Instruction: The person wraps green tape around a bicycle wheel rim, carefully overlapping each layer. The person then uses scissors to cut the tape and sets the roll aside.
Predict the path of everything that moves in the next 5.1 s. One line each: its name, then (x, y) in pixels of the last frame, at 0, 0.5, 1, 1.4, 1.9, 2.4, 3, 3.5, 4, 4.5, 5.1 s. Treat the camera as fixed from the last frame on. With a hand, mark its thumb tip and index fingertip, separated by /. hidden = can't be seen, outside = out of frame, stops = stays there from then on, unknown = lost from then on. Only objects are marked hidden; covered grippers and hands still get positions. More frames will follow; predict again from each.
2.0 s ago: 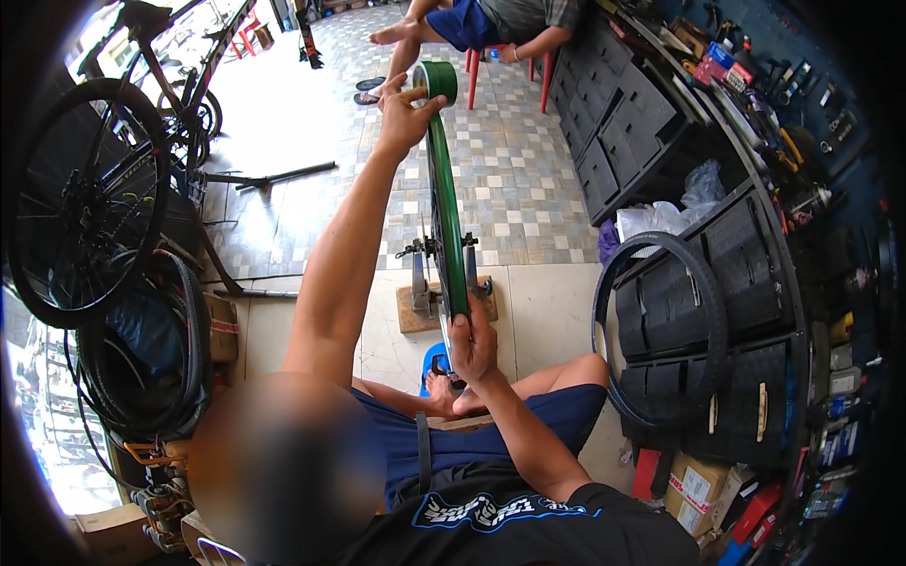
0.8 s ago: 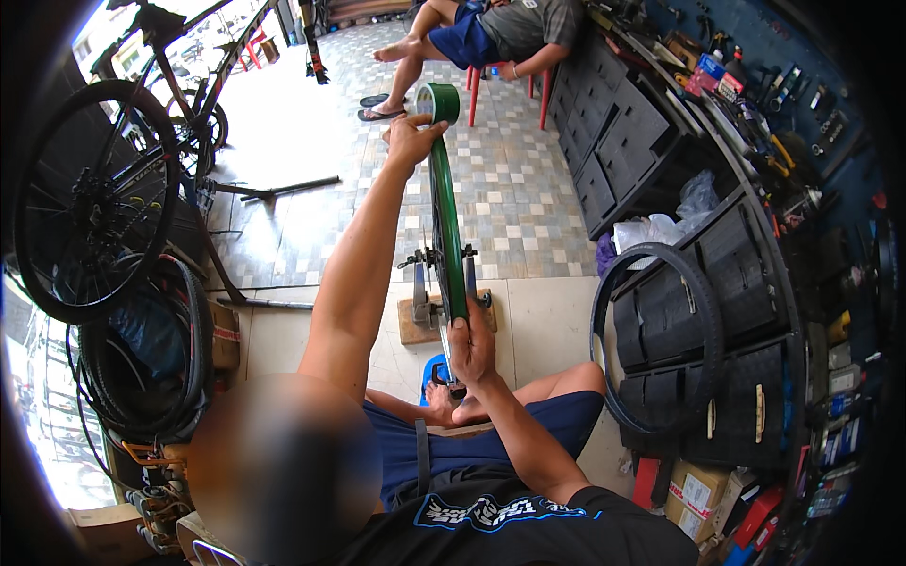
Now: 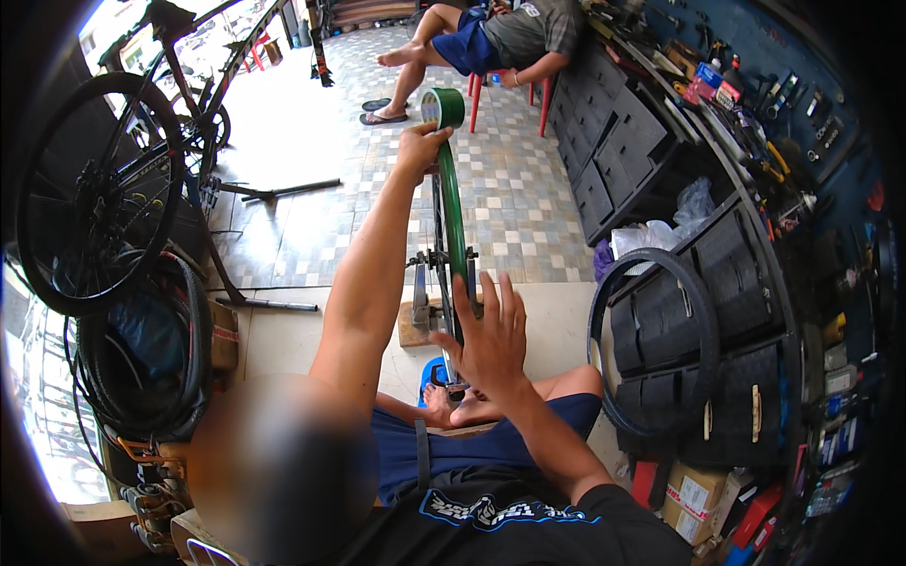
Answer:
green tape roll: (443, 108) (449, 113) (447, 109) (455, 148) (457, 238) (481, 283) (465, 135) (457, 75) (456, 69) (449, 88) (441, 106)
bicycle wheel with green-taped rim: (452, 252) (459, 266) (457, 261) (458, 272) (451, 277) (454, 258) (453, 265) (452, 261) stops
left hand: (450, 131)/(444, 128) (456, 136)/(448, 133) (457, 133)/(449, 130) (462, 186)/(449, 174) (462, 281)/(464, 257) (461, 297)/(470, 276) (449, 119)/(465, 123) (463, 69)/(465, 68) (463, 79)/(460, 72) (458, 95)/(456, 89) (455, 115)/(446, 109)
right hand: (433, 332)/(457, 281) (418, 204)/(454, 168) (449, 421)/(467, 384) (482, 281)/(491, 257) (457, 287)/(455, 262) (456, 314)/(449, 305) (458, 328)/(453, 311) (459, 334)/(453, 320) (461, 337)/(454, 322) (459, 343)/(456, 324) (458, 344)/(453, 330)

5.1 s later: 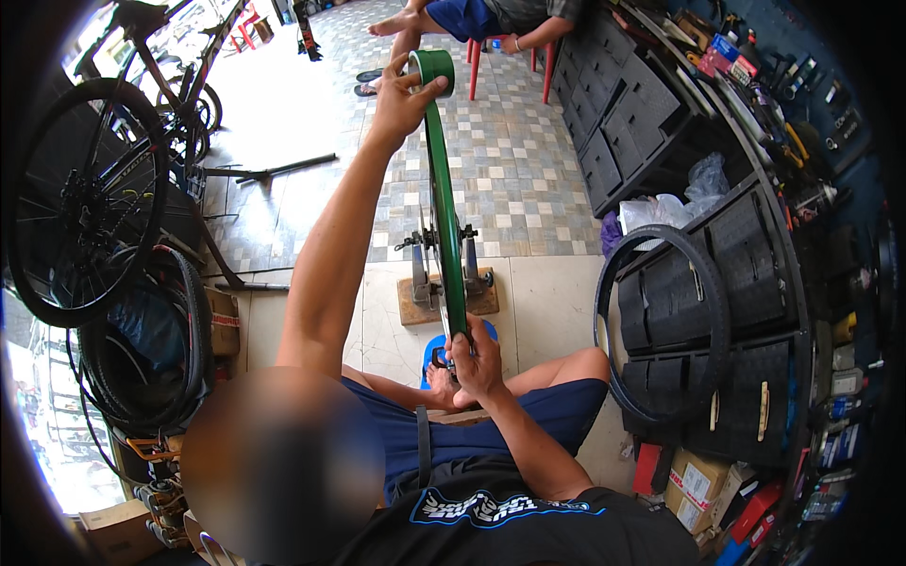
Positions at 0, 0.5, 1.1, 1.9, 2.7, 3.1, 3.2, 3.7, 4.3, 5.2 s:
green tape roll: (432, 74) (433, 79) (428, 80) (424, 80) (401, 119) (395, 138) (397, 135) (428, 102) stops
left hand: (448, 83)/(438, 77) (450, 91)/(437, 84) (448, 93)/(435, 85) (445, 96)/(430, 91) (432, 151)/(420, 136) (430, 164)/(418, 153) (433, 164)/(422, 152) (457, 135)/(444, 117) (463, 129)/(449, 113) (461, 120)/(441, 110)
right hand: (457, 334)/(452, 318) (455, 336)/(453, 315) (455, 336)/(453, 315) (455, 334)/(453, 312) (461, 370)/(459, 356) (460, 372)/(458, 360) (459, 373)/(457, 359) (460, 366)/(458, 351) (460, 365)/(457, 351) (460, 358)/(461, 337)

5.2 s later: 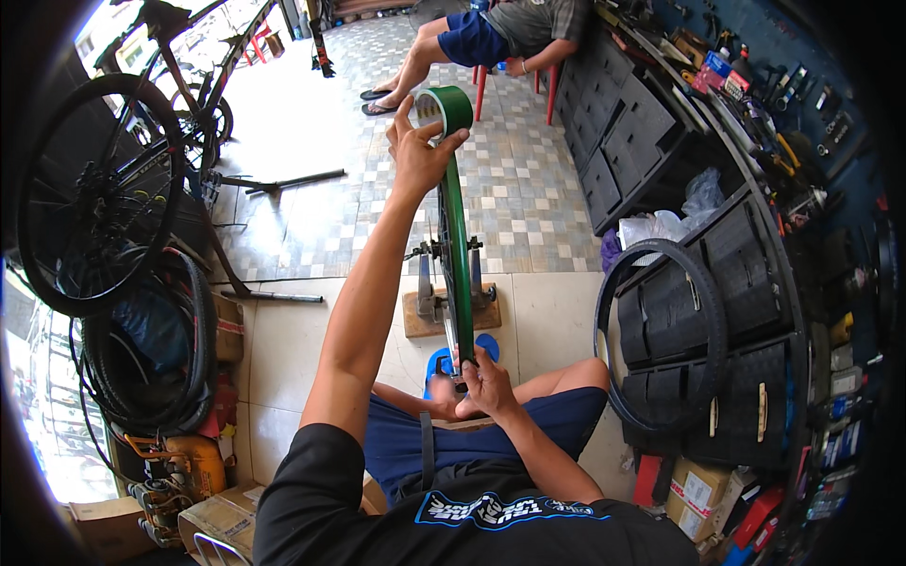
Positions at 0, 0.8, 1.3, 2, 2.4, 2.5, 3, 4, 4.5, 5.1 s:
green tape roll: (442, 115) (449, 110) (447, 107) (442, 103) (448, 106) (440, 109) (423, 250) (439, 260) (459, 105) (451, 105)
left hand: (468, 138)/(449, 128) (469, 131)/(457, 138) (465, 132)/(449, 133) (460, 124)/(450, 130) (465, 124)/(453, 133) (457, 134)/(441, 136) (460, 274)/(453, 249) (442, 277)/(458, 258) (467, 135)/(471, 122) (464, 135)/(459, 118)
right hand: (464, 364)/(465, 344) (467, 361)/(476, 332) (433, 329)/(462, 274) (437, 373)/(463, 320) (478, 401)/(497, 388) (487, 367)/(501, 358) (460, 299)/(467, 267) (463, 318)/(462, 291) (463, 312)/(462, 285) (464, 313)/(464, 284)

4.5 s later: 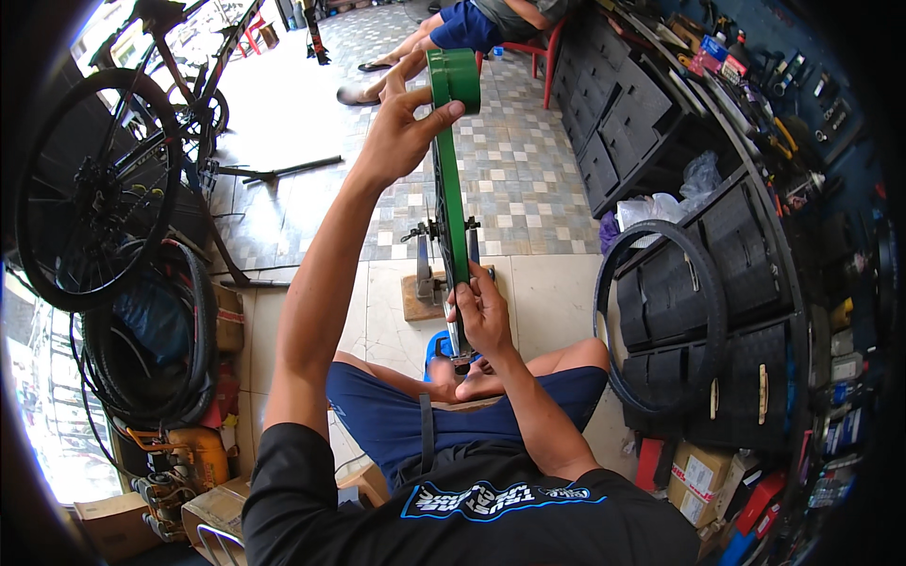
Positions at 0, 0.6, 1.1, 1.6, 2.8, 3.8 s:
green tape roll: (453, 82) (446, 84) (441, 92) (435, 93) (444, 85) (443, 202)
left hand: (461, 111)/(465, 98) (459, 113)/(454, 97) (458, 119)/(451, 105) (454, 121)/(442, 108) (456, 109)/(444, 108) (465, 245)/(461, 223)
right hand: (460, 288)/(460, 261) (462, 289)/(461, 261) (461, 290)/(461, 261) (461, 288)/(461, 258) (432, 328)/(465, 263) (455, 250)/(452, 230)

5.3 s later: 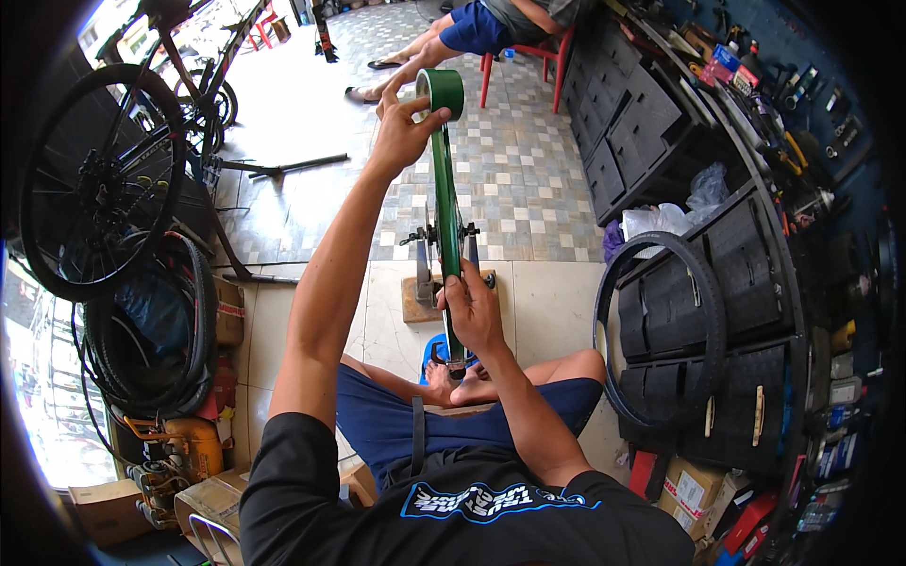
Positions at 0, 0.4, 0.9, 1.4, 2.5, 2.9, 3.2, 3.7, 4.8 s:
green tape roll: (440, 95) (441, 91) (444, 91) (443, 90) (450, 90) (443, 87) (449, 94) (454, 103) (454, 178)
left hand: (450, 114)/(442, 106) (449, 117)/(444, 104) (451, 121)/(445, 108) (449, 122)/(441, 108) (456, 118)/(450, 116) (452, 118)/(447, 112) (455, 122)/(450, 116) (459, 136)/(451, 125) (453, 223)/(456, 201)
right hand: (452, 278)/(445, 260) (452, 274)/(446, 257) (451, 274)/(449, 253) (451, 274)/(449, 252) (415, 191)/(455, 150) (431, 360)/(455, 308) (442, 382)/(461, 340) (469, 255)/(463, 214) (451, 250)/(447, 230)

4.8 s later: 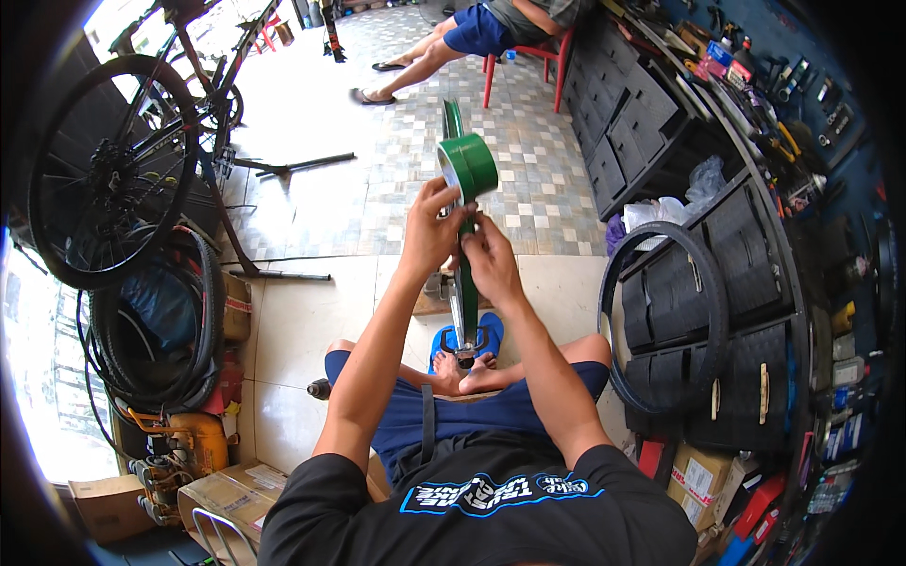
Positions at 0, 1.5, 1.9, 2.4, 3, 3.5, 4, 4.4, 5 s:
green tape roll: (467, 167) (471, 32) (463, 42) (455, 56) (452, 67) (452, 74) stops
bicycle wheel with green-taped rim: (463, 233) (463, 221) (462, 218) (462, 215) (463, 213) (462, 213) (463, 213) (460, 219) (462, 226)
left hand: (466, 209)/(469, 188) (473, 53)/(469, 44) (468, 64)/(458, 53) (462, 75)/(450, 65) (460, 86)/(450, 79) (458, 94)/(448, 87) (457, 97)/(444, 88) (459, 97)/(452, 97) (460, 101)/(456, 100)
right hand: (464, 235)/(460, 216) (466, 278)/(454, 277) (466, 279)/(454, 279) (465, 280)/(454, 279) (465, 281)/(454, 280) (464, 284)/(456, 282) (465, 282)/(454, 280) (463, 296)/(470, 268) (423, 190)/(462, 149)

